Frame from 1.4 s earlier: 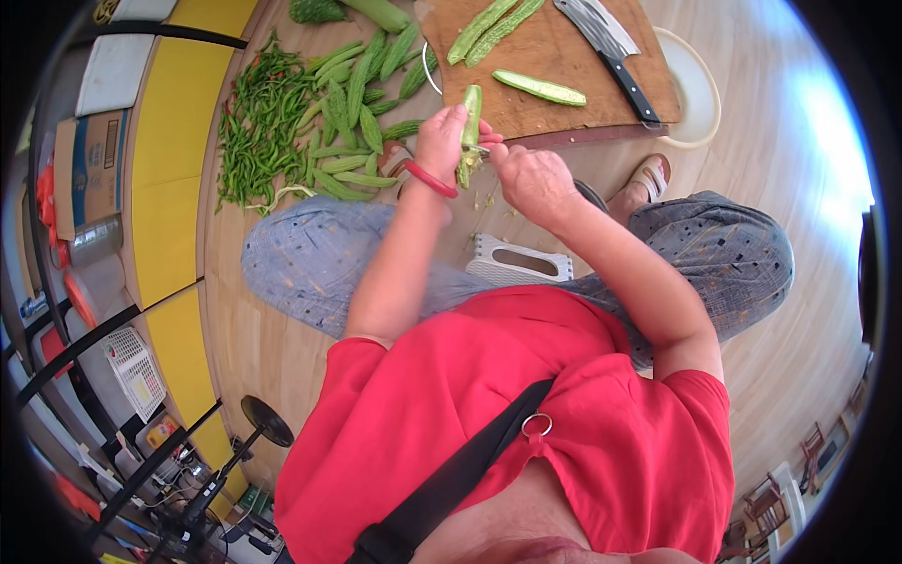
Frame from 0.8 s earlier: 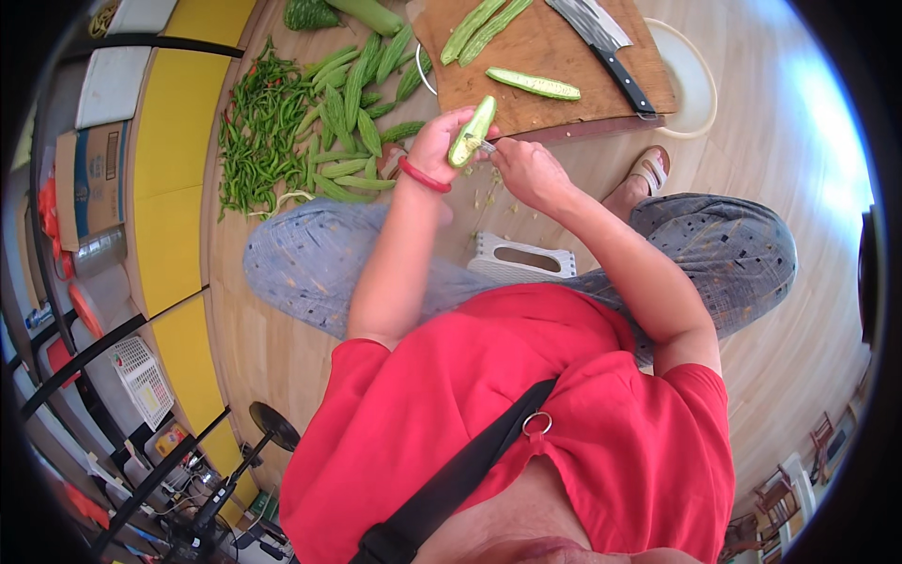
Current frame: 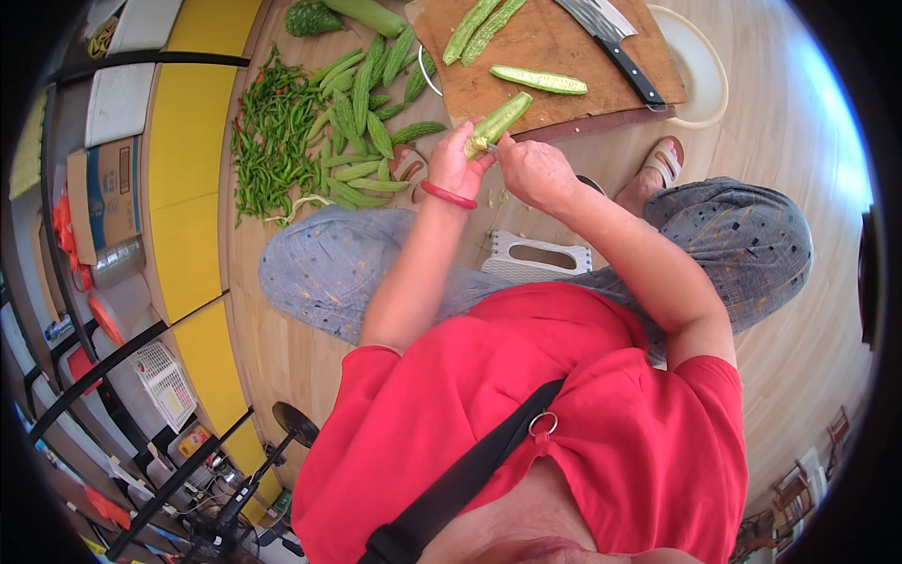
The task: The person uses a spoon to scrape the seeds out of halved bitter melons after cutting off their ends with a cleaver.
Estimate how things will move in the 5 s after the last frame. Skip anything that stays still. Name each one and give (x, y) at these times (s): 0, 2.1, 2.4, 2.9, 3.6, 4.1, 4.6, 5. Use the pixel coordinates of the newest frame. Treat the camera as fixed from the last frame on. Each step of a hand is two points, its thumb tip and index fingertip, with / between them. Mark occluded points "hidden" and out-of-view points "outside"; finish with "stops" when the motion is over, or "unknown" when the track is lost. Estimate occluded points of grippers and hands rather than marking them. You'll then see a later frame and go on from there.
metal spoon: (495, 149) (483, 158) (489, 158) (573, 167) (567, 80) (569, 191) (529, 88) (525, 113)
short bitter melon half: (498, 124) (498, 121) (482, 103) (473, 21) stops
curved bitter melon half: (538, 80) (538, 80) (538, 80) (538, 80) (529, 74) (506, 103) (502, 124) (504, 136)
left hand: (467, 122)/(483, 119) (470, 122)/(503, 119) (459, 108)/(474, 100) (473, 33)/(458, 20) (502, 76)/(487, 70) (490, 84)/(513, 77) (493, 100)/(518, 100) (493, 112)/(512, 110)
right hand: (512, 157)/(514, 155) (507, 168)/(508, 162) (515, 167)/(517, 165) (518, 175)/(516, 171) (569, 90)/(580, 91) (509, 139)/(514, 146) (554, 108)/(556, 106) (547, 129)/(550, 131)

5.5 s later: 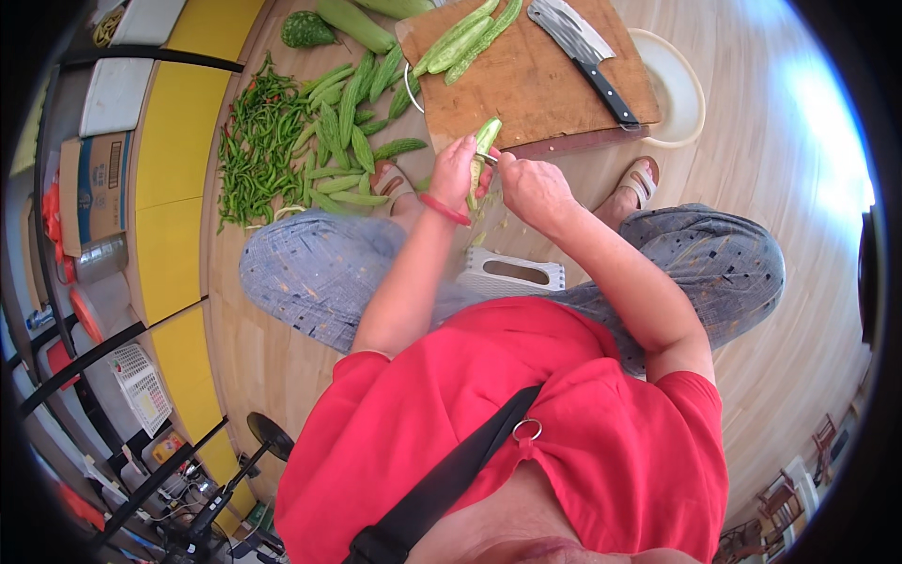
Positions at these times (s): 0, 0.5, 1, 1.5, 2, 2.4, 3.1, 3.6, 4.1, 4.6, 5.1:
metal spoon: (490, 158) (484, 170) (499, 143) (584, 205) (585, 212) (488, 148) (579, 197) (574, 194) (566, 186) (572, 201) (568, 197)
curved bitter melon half: (479, 161) (479, 161) (479, 159) (486, 161) (482, 166) (479, 157) (486, 159) (487, 161) (479, 153) (479, 143) (473, 141)
left hand: (471, 137)/(491, 141) (470, 135)/(487, 150) (477, 141)/(497, 132) (480, 144)/(500, 151) (481, 142)/(496, 158) (464, 136)/(481, 134) (471, 151)/(483, 142) (471, 153)/(486, 147) (464, 147)/(486, 143) (461, 134)/(478, 125) (459, 137)/(484, 135)
right hand: (510, 176)/(513, 173) (506, 186)/(511, 185) (512, 159)/(519, 154) (504, 181)/(506, 180) (504, 188)/(506, 186) (502, 161)/(507, 165) (496, 180)/(501, 180) (492, 191)/(495, 189) (488, 190)/(489, 186) (493, 169)/(496, 168) (482, 187)/(490, 187)

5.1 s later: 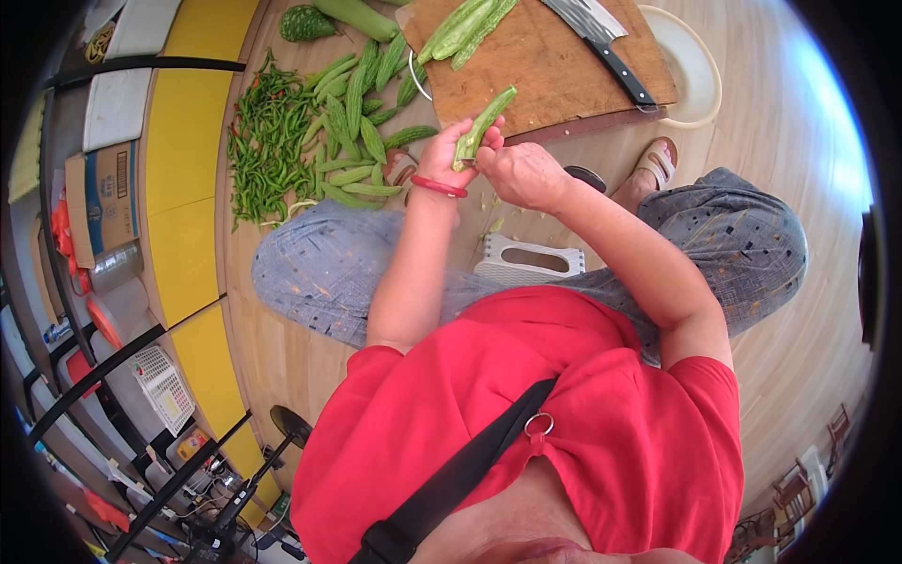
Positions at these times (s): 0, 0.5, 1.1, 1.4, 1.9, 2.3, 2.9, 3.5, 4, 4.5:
metal spoon: (581, 176) (483, 119) (483, 135) (477, 127) (484, 159) (554, 159) (534, 144) (536, 43) stops
black-handled cleaver: (596, 35) (596, 35) (596, 35) (596, 35) (596, 35) (596, 35) (596, 35) (582, 10) (607, 18) (469, 112)
curved bitter melon half: (481, 124) (463, 115) (446, 101) (468, 111) (463, 59) (476, 62) stops
long bumpy bitter melon: hidden hidden (455, 160) (455, 160) (455, 160) (455, 160) (432, 149) (396, 134) (460, 160) (456, 154)
left hand: (466, 120)/(491, 117) (451, 108)/(465, 99) (443, 102)/(437, 85) (462, 112)/(462, 94) (461, 60)/(457, 45) (378, 68)/(381, 63) (467, 169)/(466, 164) (390, 125)/(409, 119) (461, 131)/(458, 142) (458, 128)/(454, 141)
right hand: (493, 169)/(500, 169) (507, 138)/(510, 137) (506, 146)/(514, 146) (483, 137)/(485, 121) (492, 171)/(495, 163) (524, 108)/(534, 120) (531, 108)/(540, 121) (591, 30)/(597, 14) (608, 49)/(620, 37) (509, 141)/(524, 133)

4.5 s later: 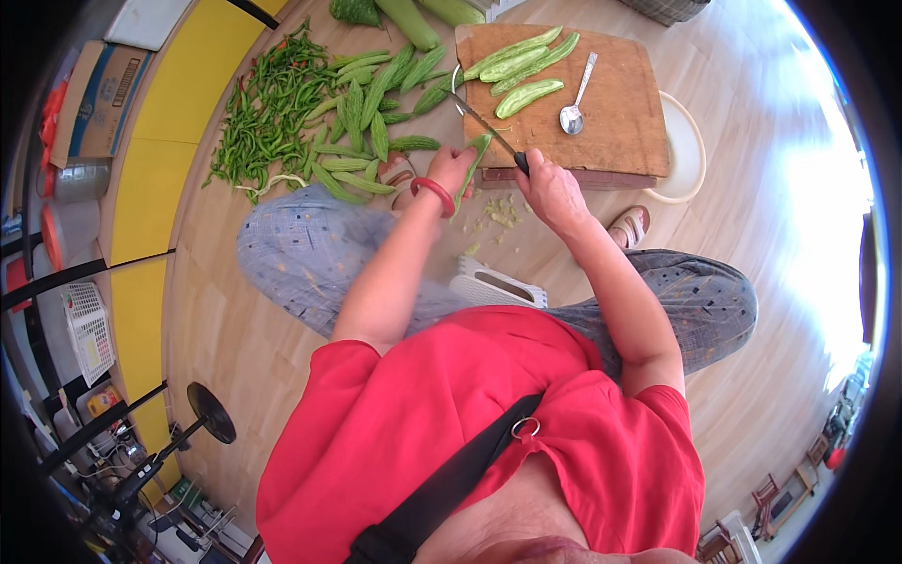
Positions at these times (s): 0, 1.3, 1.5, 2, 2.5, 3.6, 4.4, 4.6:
black-handled cleaver: (496, 135) (495, 124) (491, 130) (515, 119) (559, 131) (520, 132) (476, 167) (472, 166)
long bumpy bitter melon: (471, 169) (443, 140) (444, 143) (464, 134) (512, 171) (463, 129) (442, 119) (441, 119)
left hand: (476, 148)/(465, 159) (432, 134)/(426, 135) (436, 138)/(429, 135) (475, 146)/(468, 126) (511, 188)/(510, 169) (446, 104)/(468, 102) (414, 99)/(429, 102) (414, 98)/(425, 101)
right hand: (520, 172)/(535, 168) (513, 167)/(528, 167) (510, 168)/(522, 166) (533, 153)/(542, 154) (569, 167)/(579, 177) (536, 176)/(548, 181) (510, 219)/(517, 201) (509, 219)/(516, 201)

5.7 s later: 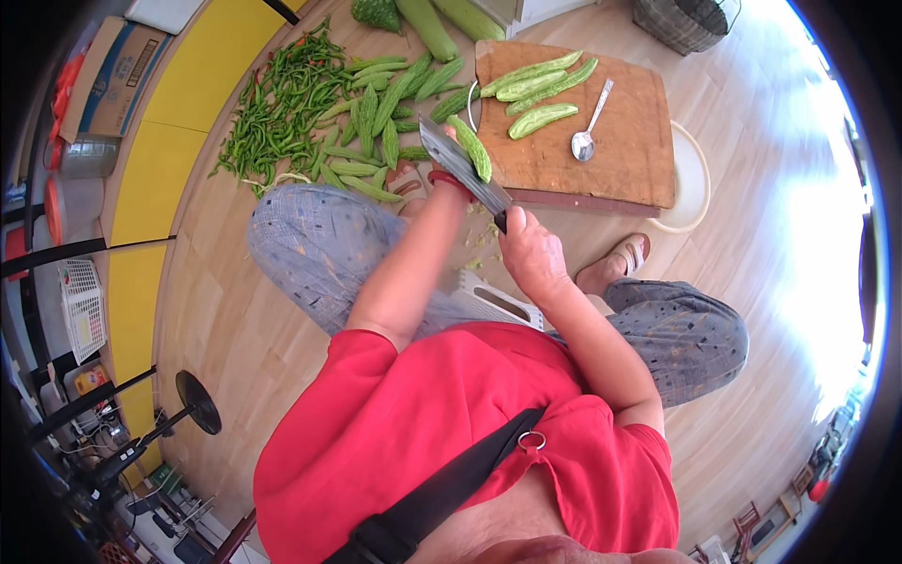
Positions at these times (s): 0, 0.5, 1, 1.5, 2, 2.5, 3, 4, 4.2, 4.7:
metal spoon: (592, 124) (592, 124) (592, 124) (592, 124) (592, 124) (596, 127) (602, 168) (633, 247) stops
black-handled cleaver: (471, 176) (474, 171) (464, 140) (493, 163) (650, 132) (644, 141) stops
long bumpy bitter melon: (469, 148) (481, 155) (488, 192) (466, 169) (487, 166) (496, 167) (501, 169) (515, 213) (511, 214) (500, 228)
long seedy bitter melon half: hidden hidden (495, 164) (524, 141) stops
left hand: (448, 127)/(461, 134) (458, 134)/(466, 140) (470, 146)/(481, 151) (451, 141)/(471, 151) (474, 140)/(494, 151) (488, 138)/(511, 150) (495, 137)/(516, 148) (526, 175)/(537, 193) (524, 177)/(533, 198) (527, 202)/(527, 222)
right hand: (505, 232)/(516, 223) (514, 222)/(518, 215) (511, 205)/(518, 199) (505, 181)/(516, 178) (636, 157)/(650, 160) (597, 109)/(607, 112) (586, 132)/(581, 131) (566, 200)/(570, 202) (559, 204)/(567, 204) (551, 227)/(556, 226)

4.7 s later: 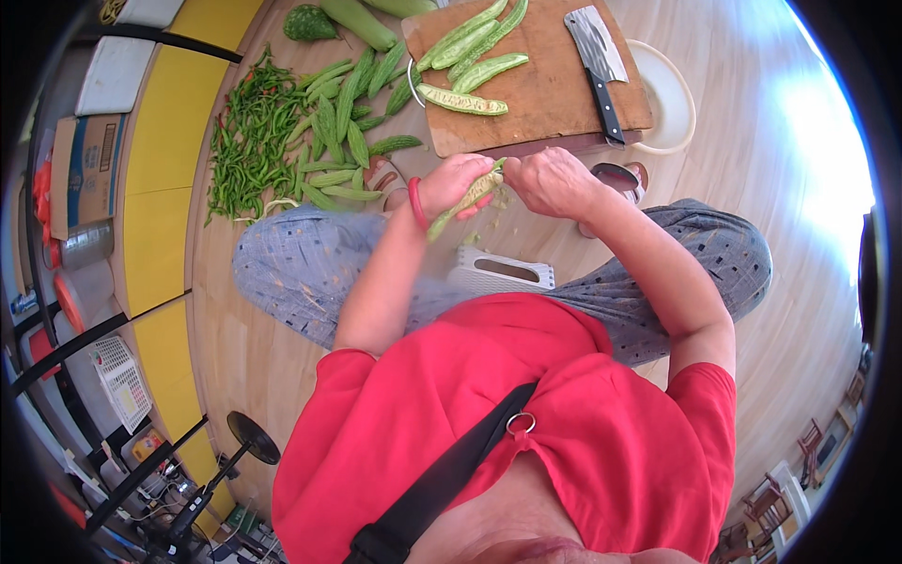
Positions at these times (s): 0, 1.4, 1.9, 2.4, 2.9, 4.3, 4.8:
metal spoon: (606, 178) (590, 184) (589, 198) (595, 171) (591, 185) (592, 171) (598, 166)
long bumpy bitter melon: (469, 196) (465, 182) (467, 181) (463, 201) (471, 186) (464, 160) (479, 163)
left hand: (488, 162)/(495, 181) (465, 139)/(482, 162) (469, 140)/(487, 160) (486, 165)/(495, 188) (475, 144)/(492, 166) (464, 125)/(485, 134) (477, 155)/(501, 153)
right hand: (520, 179)/(527, 178) (508, 162)/(512, 159) (500, 177)/(502, 175) (505, 186)/(514, 182) (495, 178)/(504, 178) (509, 158)/(514, 157) (511, 165)/(520, 165)

